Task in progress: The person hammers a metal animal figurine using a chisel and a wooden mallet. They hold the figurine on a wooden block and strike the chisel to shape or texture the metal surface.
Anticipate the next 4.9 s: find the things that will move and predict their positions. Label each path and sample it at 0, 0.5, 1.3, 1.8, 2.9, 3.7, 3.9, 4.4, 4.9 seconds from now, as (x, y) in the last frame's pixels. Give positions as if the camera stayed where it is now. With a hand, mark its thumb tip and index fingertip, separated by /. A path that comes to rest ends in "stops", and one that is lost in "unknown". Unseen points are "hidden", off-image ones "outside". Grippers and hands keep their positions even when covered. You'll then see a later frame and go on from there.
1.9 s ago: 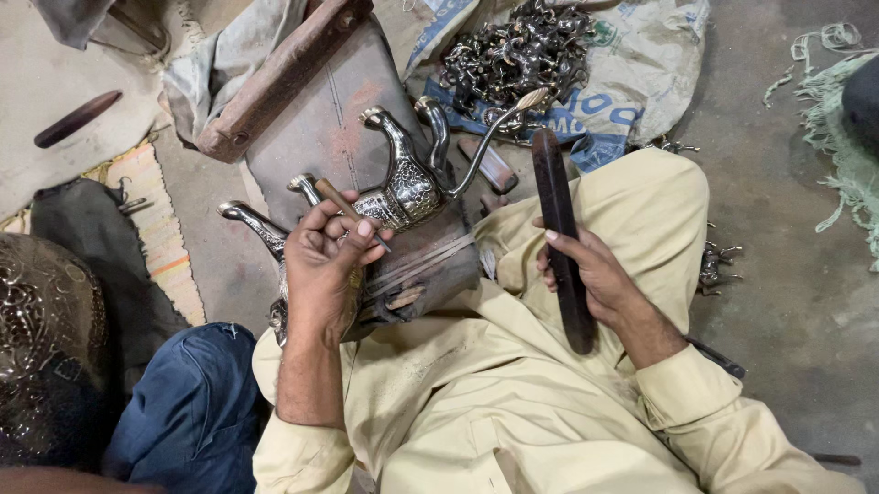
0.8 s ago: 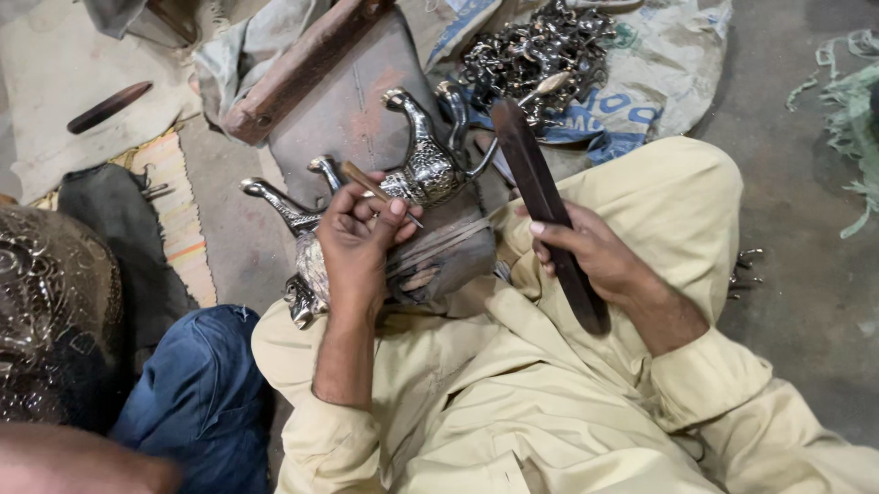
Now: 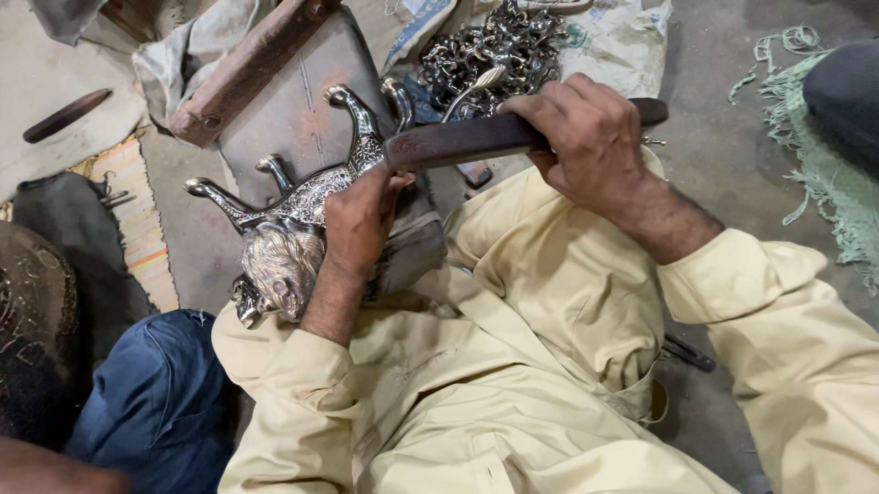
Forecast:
small chisel with brown handle: (396, 173) (404, 165) (397, 164) (400, 160) (399, 152) (393, 156) (395, 149) (396, 149) (387, 157)
dark wooden mallet stick: (522, 133) (522, 121) (538, 116) (525, 109) (512, 94) (551, 102) (520, 95) (532, 82) (543, 101)
left hand: (399, 182)/(396, 159) (397, 177)/(395, 153) (400, 178)/(400, 157) (397, 174)/(394, 149) (393, 168)/(394, 139) (391, 172)/(392, 147) (391, 174)/(390, 144) (391, 170)/(391, 142) (382, 171)/(389, 146)
right hand: (525, 137)/(513, 105) (541, 115)/(518, 91) (557, 129)/(529, 97) (537, 116)/(518, 84) (536, 107)/(525, 75) (551, 106)/(531, 93) (545, 111)/(536, 85) (549, 103)/(546, 76) (547, 112)/(526, 94)

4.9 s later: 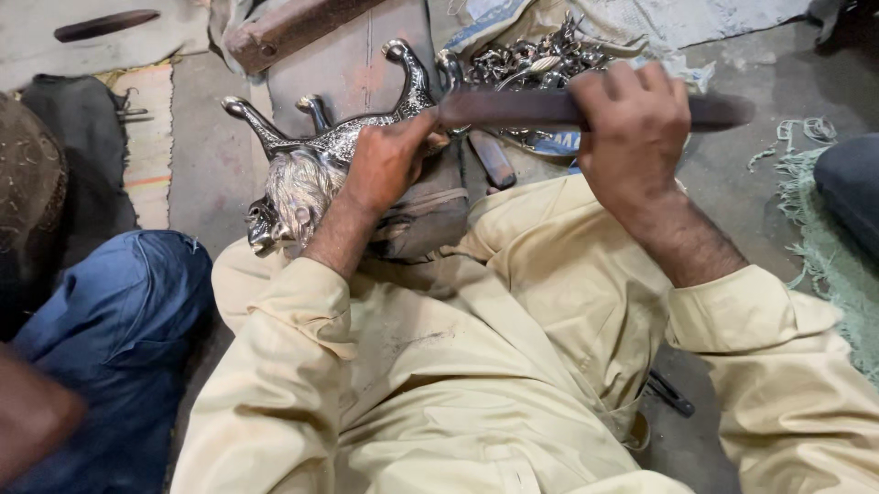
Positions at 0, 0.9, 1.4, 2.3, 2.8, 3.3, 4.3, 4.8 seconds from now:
dark wooden mallet stick: (593, 110) (594, 115) (589, 117) (584, 115) (566, 119) (575, 111) (566, 104) (573, 116)
left hand: (423, 143)/(439, 119) (422, 143)/(440, 115) (418, 146)/(434, 118) (426, 150)/(433, 128) (426, 138)/(429, 112) (422, 136)/(429, 109) (411, 149)/(432, 122) (410, 156)/(427, 133)
right hand: (593, 123)/(581, 98) (595, 126)/(578, 94) (593, 128)/(576, 91) (589, 127)/(573, 102) (560, 141)/(560, 98) (579, 112)/(559, 84) (572, 117)/(579, 84) (576, 126)/(556, 101)

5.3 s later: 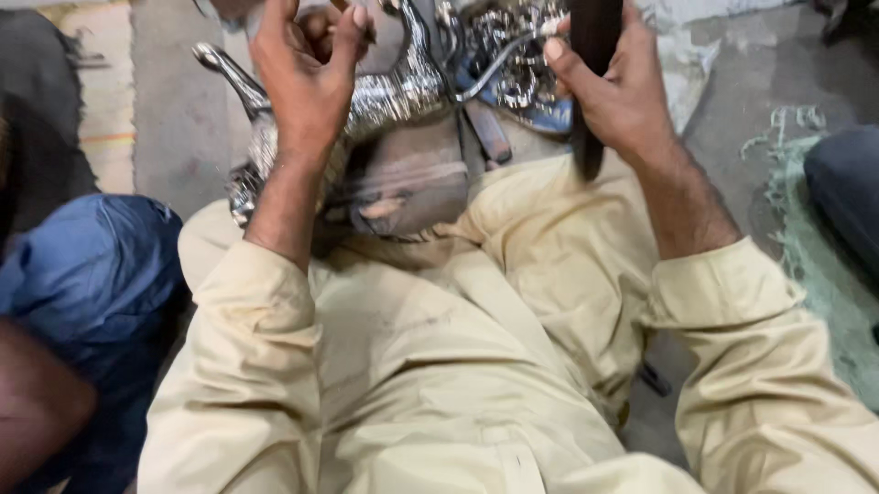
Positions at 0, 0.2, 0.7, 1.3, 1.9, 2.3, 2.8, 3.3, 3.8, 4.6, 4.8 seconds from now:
engraved metal lion figurine: (354, 107) (354, 107) (354, 107) (354, 107) (355, 117) (369, 133) (369, 228) (371, 235) (371, 246) (381, 246) (381, 248)
small chisel with brown handle: (353, 16) (339, 37) (350, 73) (248, 95) (261, 118) hidden hidden hidden (300, 299) (287, 145) (284, 114)
dark wooden mallet stick: (593, 55) (547, 86) (540, 134) (515, 116) (515, 124) (504, 31) (330, 82) (348, 83) (505, 215) (506, 266) (505, 266)
reddish-brown wooden log: outside outside outside outside outside outside outside outside outside outside (330, 2)
left hand: (357, 26)/(338, 9) (360, 57)/(345, 31) (358, 102)/(349, 68) (268, 101)/(252, 79) (254, 149)/(265, 107) (270, 229)/(274, 180) (379, 345)/(381, 313) (380, 345)/(377, 319) (308, 309)/(322, 297) (283, 70)/(284, 58) (275, 65)/(250, 48)
right hand: (551, 47)/(566, 27) (524, 63)/(525, 81) (521, 111)/(521, 126) (481, 114)/(494, 121) (489, 108)/(495, 128) (466, 42)/(480, 55) (309, 109)/(330, 98) (320, 107)/(340, 116) (472, 232)/(486, 235) (492, 309)/(488, 273) (489, 312)/(491, 281)

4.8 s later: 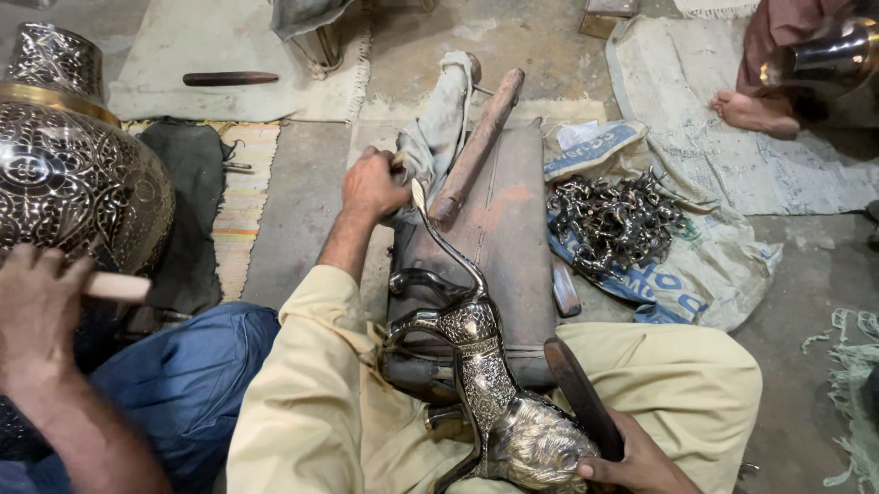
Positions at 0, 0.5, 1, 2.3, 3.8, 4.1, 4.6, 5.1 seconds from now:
engraved metal lion figurine: (488, 384) (490, 391) (487, 399) (486, 406) (495, 412) stops
small chisel with brown handle: (418, 239) (416, 166) (405, 240) (419, 331) (517, 334) (522, 333) (528, 330) (532, 334)
dark wooden mallet stick: (595, 416) (594, 422) (602, 445) (617, 439) (639, 302) (641, 312) (638, 308) (641, 291)
reddish-brown wooden log: (478, 147) (480, 152) (498, 191) stops
grey cloth-wrapped wooden support: (437, 126) (435, 150) (437, 177) (459, 198) stops
left hand: (411, 182)/(391, 162) (431, 187)/(400, 177) (421, 265)/(408, 239) (428, 329)/(423, 315) (518, 349)/(520, 313) (524, 350)/(521, 316) (529, 350)/(528, 313) (532, 350)/(533, 311)
right hand: (580, 470)/(574, 418) (580, 480)/(568, 421) (587, 487)/(571, 432) (596, 442)/(590, 433) (646, 322)/(643, 294) (638, 325)/(642, 296) (640, 319)/(647, 295) (629, 321)/(644, 300)

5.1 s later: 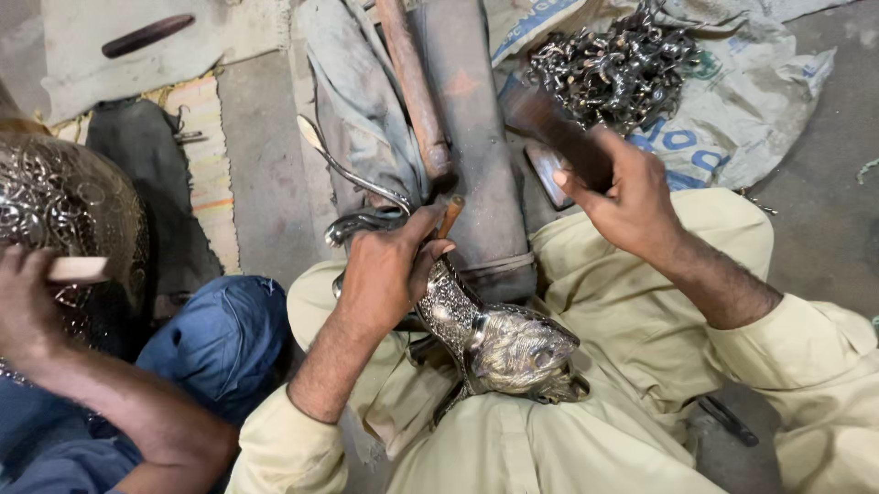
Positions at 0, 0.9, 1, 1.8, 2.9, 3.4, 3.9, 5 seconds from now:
small chisel with brown handle: (446, 225) (443, 223) (444, 223) (442, 233) (428, 241) (430, 245) (433, 243) (370, 246)
dark wooden mallet stick: (574, 148) (574, 156) (582, 174) (576, 155) (555, 155) (574, 175) (563, 167) (481, 118)
left hand: (451, 241)/(442, 201) (446, 246)/(441, 206) (446, 249)/(441, 211) (445, 253)/(438, 222) (426, 261)/(425, 224) (413, 269)/(425, 229) (407, 271)/(425, 229) (397, 250)/(372, 233)
right hand: (567, 186)/(579, 158) (583, 184)/(579, 160) (592, 184)/(578, 159) (572, 184)/(581, 155) (564, 173)/(557, 150) (567, 178)/(557, 148) (578, 177)/(561, 150) (459, 146)/(417, 129)

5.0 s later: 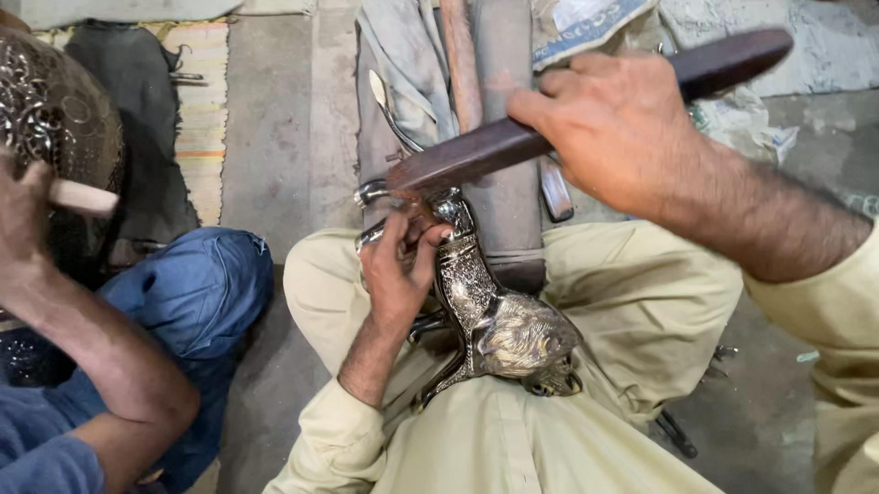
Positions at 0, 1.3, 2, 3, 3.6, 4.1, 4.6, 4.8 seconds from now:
small chisel with brown handle: (413, 220) (420, 218) (433, 216) (441, 217) (441, 219) (434, 218) (440, 223) (440, 225)
dark wooden mallet stick: (588, 114) (541, 104) (579, 127) (586, 145) (619, 148) (581, 129) (576, 141) (571, 154)
left hand: (439, 229)/(420, 207) (433, 226)/(421, 198) (441, 232)/(432, 204) (439, 230)/(438, 199) (434, 236)/(440, 210) stops
right hand: (553, 136)/(523, 110) (565, 131)/(542, 97) (570, 144)/(562, 108) (585, 148)/(583, 124) (599, 157)/(585, 129) (579, 146)/(582, 114) (589, 163)/(566, 134) (590, 160)/(569, 131)

